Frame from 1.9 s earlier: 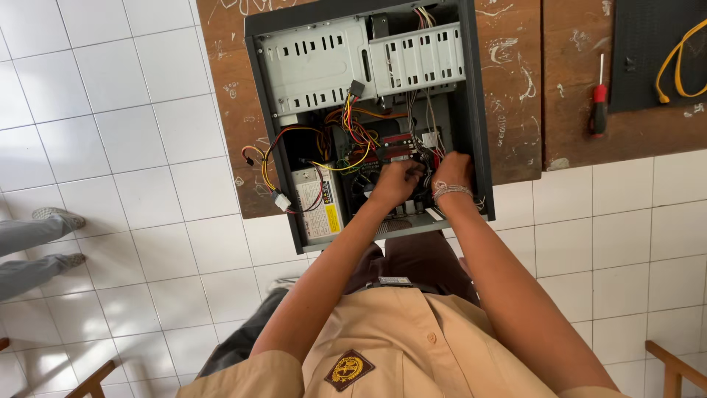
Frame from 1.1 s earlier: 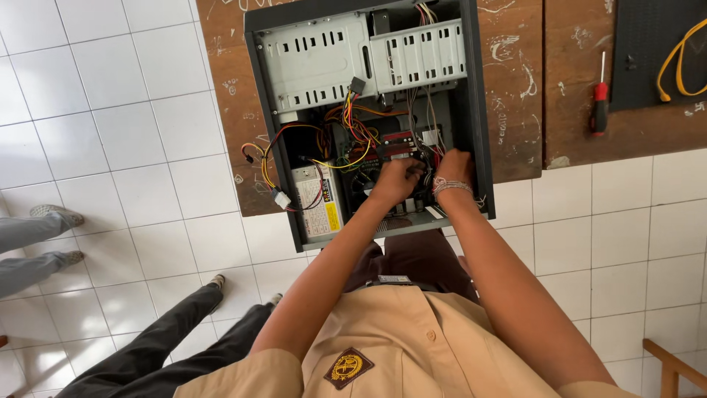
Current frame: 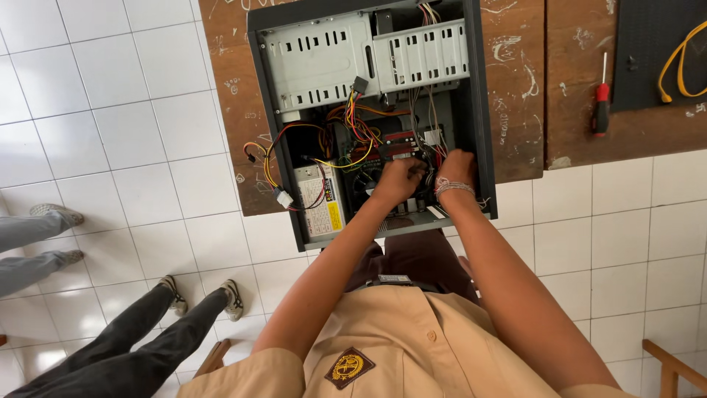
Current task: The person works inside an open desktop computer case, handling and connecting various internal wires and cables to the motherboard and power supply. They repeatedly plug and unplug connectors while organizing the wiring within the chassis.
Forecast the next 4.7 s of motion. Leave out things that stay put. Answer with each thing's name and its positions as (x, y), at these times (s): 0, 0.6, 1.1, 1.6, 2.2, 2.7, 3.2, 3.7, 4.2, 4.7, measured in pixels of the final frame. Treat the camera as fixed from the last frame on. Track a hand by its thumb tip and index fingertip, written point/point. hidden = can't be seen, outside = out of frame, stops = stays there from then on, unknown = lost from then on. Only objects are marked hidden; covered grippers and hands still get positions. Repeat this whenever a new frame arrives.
left hand: (419, 174)/(422, 165) (419, 174)/(423, 165) (418, 174)/(420, 165) (420, 175)/(422, 164) (436, 165)/(443, 157) (436, 161)/(443, 158) (423, 165)/(430, 160) (423, 171)/(426, 160) (426, 167)/(429, 167) (426, 168)/(433, 168)
right hand: (438, 174)/(446, 179) (436, 170)/(445, 173) (441, 170)/(446, 172) (432, 193)/(443, 187) (424, 235)/(422, 222) stops

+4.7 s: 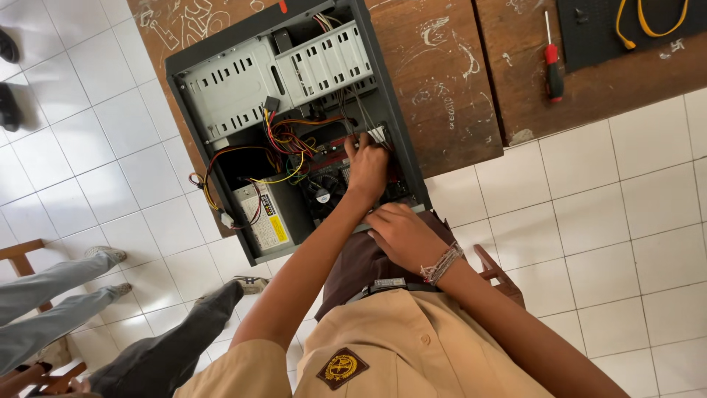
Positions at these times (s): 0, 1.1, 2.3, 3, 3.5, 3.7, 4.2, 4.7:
left hand: (375, 167)/(380, 166) (386, 166)/(391, 165) (395, 154)/(394, 160) (386, 164)/(384, 164) (378, 167)/(374, 167) (376, 169)/(375, 170) (376, 171)/(378, 172) (379, 170)/(381, 171)

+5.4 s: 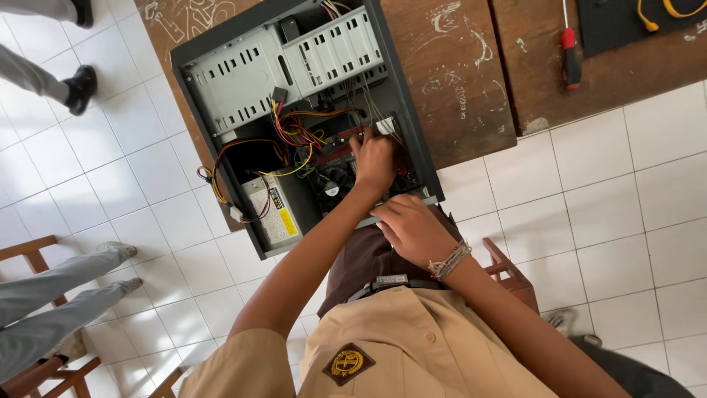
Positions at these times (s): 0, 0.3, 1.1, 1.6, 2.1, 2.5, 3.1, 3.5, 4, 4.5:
thin white front-panel wire: (357, 106) (357, 107) (356, 107) (356, 108) (356, 110) (356, 109) (359, 118) (336, 129) (328, 136) (333, 136)
left hand: (389, 161)/(390, 161) (387, 161)/(389, 162) (392, 161)/(392, 159) (391, 159)/(394, 160) (391, 162)/(395, 165) (390, 163)/(393, 164) (382, 151)/(383, 145) (325, 168)/(328, 165) (342, 169)/(341, 164) (335, 166)/(341, 159)
right hand: (378, 225)/(375, 217) (378, 225)/(376, 216) (379, 224)/(377, 217) (379, 225)/(377, 218) (379, 225)/(378, 219) (379, 226)/(378, 219) (383, 211)/(371, 203) (361, 223)/(349, 212) (330, 176)/(340, 163) (366, 160)/(366, 151)

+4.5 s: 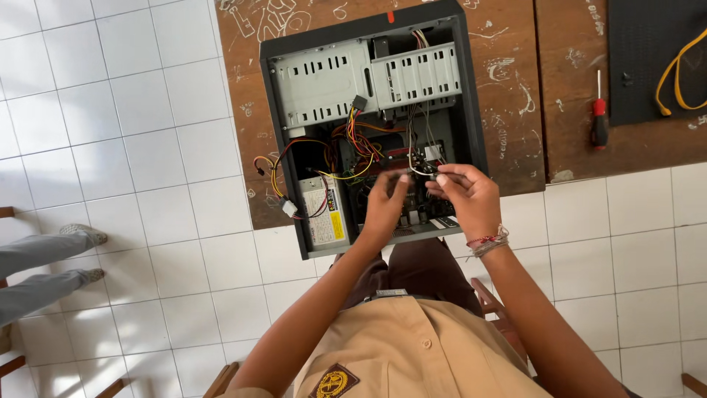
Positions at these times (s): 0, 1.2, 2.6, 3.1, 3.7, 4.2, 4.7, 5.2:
thin white front-panel wire: (411, 149) (441, 148) (426, 135) (424, 135) (418, 134) stops
left hand: (404, 178)/(407, 173) (444, 184)/(444, 180) (446, 183)/(444, 179) (440, 183)/(443, 180) (446, 182)/(449, 175) (447, 183)/(447, 175) (451, 180)/(453, 175) (446, 184)/(447, 174)
right hand: (441, 177)/(440, 168) (449, 189)/(449, 189) (536, 188)/(524, 182) (535, 185)/(524, 179) (429, 257)/(429, 249) (427, 251)/(429, 249) stops

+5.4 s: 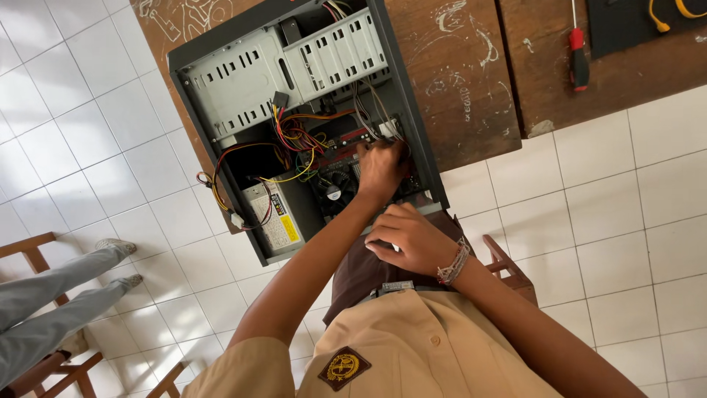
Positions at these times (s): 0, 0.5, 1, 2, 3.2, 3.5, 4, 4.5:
left hand: (401, 161)/(402, 149) (404, 164)/(401, 148) (405, 163)/(402, 153) (401, 162)/(402, 156) (346, 204)/(352, 194) (336, 203)/(345, 196) (338, 213)/(344, 209) (340, 213)/(343, 209)
right hand: (368, 247)/(371, 243) (367, 246)/(371, 243) (367, 246)/(372, 242) (368, 245)/(372, 242) (369, 206)/(358, 204) (356, 209)/(356, 196) (352, 208)/(360, 200) (356, 207)/(362, 202)

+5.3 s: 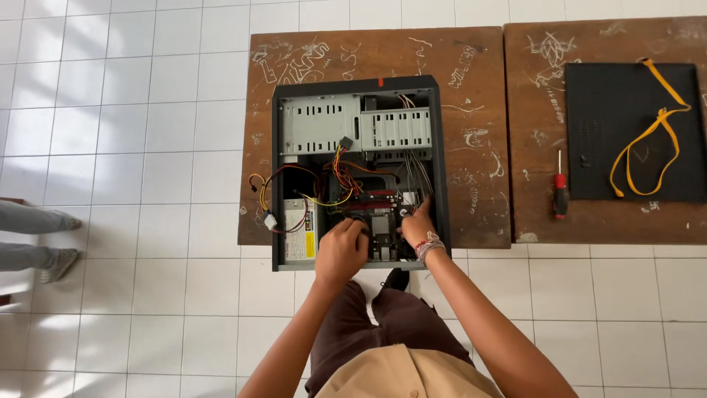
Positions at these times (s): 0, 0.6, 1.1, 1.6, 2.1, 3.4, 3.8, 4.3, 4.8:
left hand: (359, 231)/(366, 232) (365, 237)/(367, 234) (365, 233)/(371, 235) (363, 215)/(363, 206) (373, 215)/(370, 208) (371, 215)/(370, 207) (367, 207)/(360, 202) (379, 179)/(341, 168) (345, 189)/(342, 177)
right hand: (408, 217)/(431, 196) (395, 180)/(394, 179) (377, 185)/(373, 196) (374, 209)/(371, 205) (380, 205)/(380, 196) (378, 205)/(376, 196) (387, 196)/(388, 192) (397, 188)/(395, 184) (400, 177)/(395, 171)

